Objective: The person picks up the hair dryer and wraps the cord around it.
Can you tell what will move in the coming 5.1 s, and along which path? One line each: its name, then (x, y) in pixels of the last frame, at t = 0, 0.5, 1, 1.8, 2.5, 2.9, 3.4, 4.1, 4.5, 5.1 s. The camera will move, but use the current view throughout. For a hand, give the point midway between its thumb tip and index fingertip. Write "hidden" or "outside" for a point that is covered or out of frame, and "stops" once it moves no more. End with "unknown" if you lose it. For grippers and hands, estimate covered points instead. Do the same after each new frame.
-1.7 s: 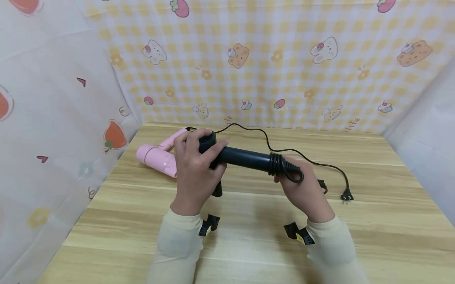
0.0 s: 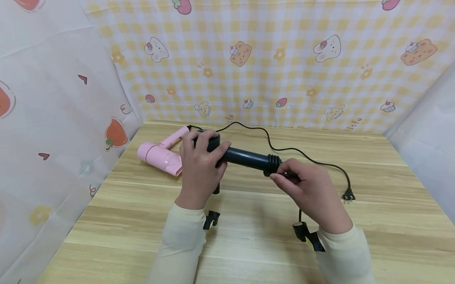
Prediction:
black hair dryer: (231, 156) (232, 157) (235, 159) (236, 160) (233, 157) (229, 152) (225, 149) stops
left hand: (225, 149) (227, 151) (228, 152) (231, 154) (226, 150) (222, 145) (217, 143) stops
right hand: (274, 180) (283, 166) (292, 157) (290, 157) (278, 161) (272, 171) (258, 175) (258, 184) (260, 179) (265, 178)

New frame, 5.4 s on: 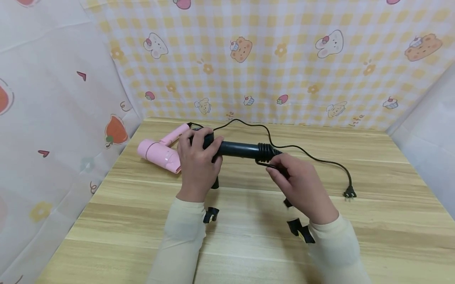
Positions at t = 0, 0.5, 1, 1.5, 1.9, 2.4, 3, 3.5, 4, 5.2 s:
black hair dryer: (225, 149) (231, 153) (234, 155) (235, 158) (238, 159) (234, 155) (228, 150) (227, 149) (227, 150) (230, 167)
left hand: (219, 144) (226, 148) (229, 150) (231, 153) (233, 154) (228, 149) (223, 145) (221, 143) (221, 144) (229, 164)
right hand: (267, 170) (279, 157) (287, 156) (283, 158) (282, 159) (274, 164) (262, 173) (256, 175) (254, 178) (259, 184)

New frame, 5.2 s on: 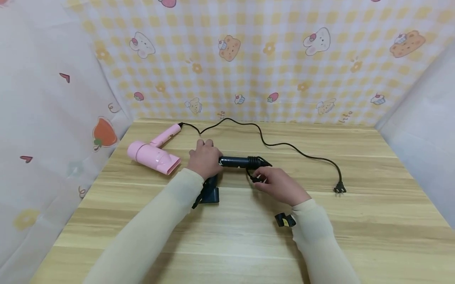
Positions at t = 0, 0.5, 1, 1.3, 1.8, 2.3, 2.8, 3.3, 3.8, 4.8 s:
black hair dryer: (221, 166) (220, 169) (211, 171) stops
pink hair dryer: (154, 152) (154, 152) (154, 152) (154, 152) (156, 153) (160, 143) (168, 124) (184, 122) (186, 126) (205, 146)
left hand: (220, 164) (222, 159) (165, 140) (152, 136) (154, 148) unknown
right hand: (250, 183) (251, 187) (250, 174) (241, 159) (236, 156) (237, 151) (236, 113) (260, 124) (280, 119) (258, 161)

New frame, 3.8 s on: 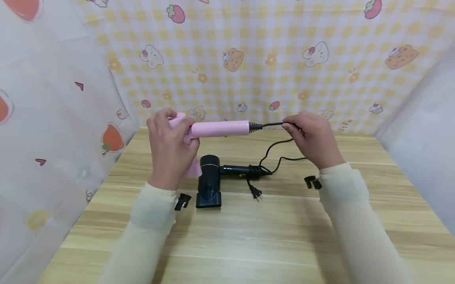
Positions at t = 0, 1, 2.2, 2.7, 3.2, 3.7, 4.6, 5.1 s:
pink hair dryer: (200, 130) (216, 149) (222, 152) (224, 154) (216, 148) stops
left hand: (191, 128) (207, 148) (216, 151) (218, 153) (211, 147) (206, 146) (208, 148) (210, 149)
right hand: (281, 126) (261, 165) (282, 151) (283, 152) (269, 164) (263, 169) (261, 181) (270, 172)

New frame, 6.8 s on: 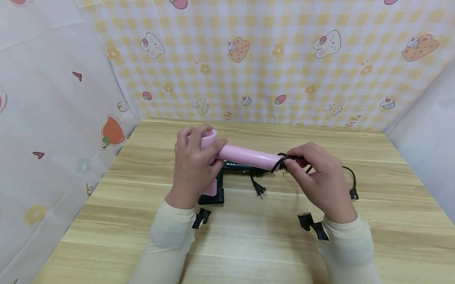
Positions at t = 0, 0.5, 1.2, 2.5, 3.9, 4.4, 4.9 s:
right hand: (284, 161) (280, 158) (285, 159) (262, 172) (273, 166) (279, 154) (287, 148)

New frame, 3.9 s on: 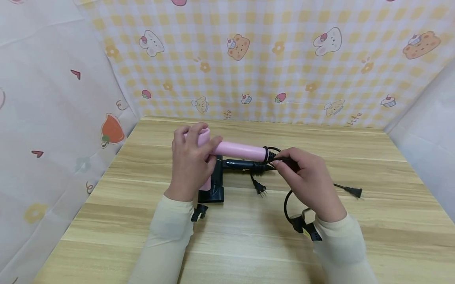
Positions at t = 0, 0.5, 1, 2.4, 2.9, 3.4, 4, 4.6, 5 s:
left hand: (215, 145) (218, 146) (221, 148) (213, 141) (212, 143) (213, 143) (218, 145) (222, 148) (224, 148)
right hand: (273, 165) (279, 153) (287, 147) (259, 177) (265, 185) (269, 187) (274, 177) (284, 158) (290, 153)

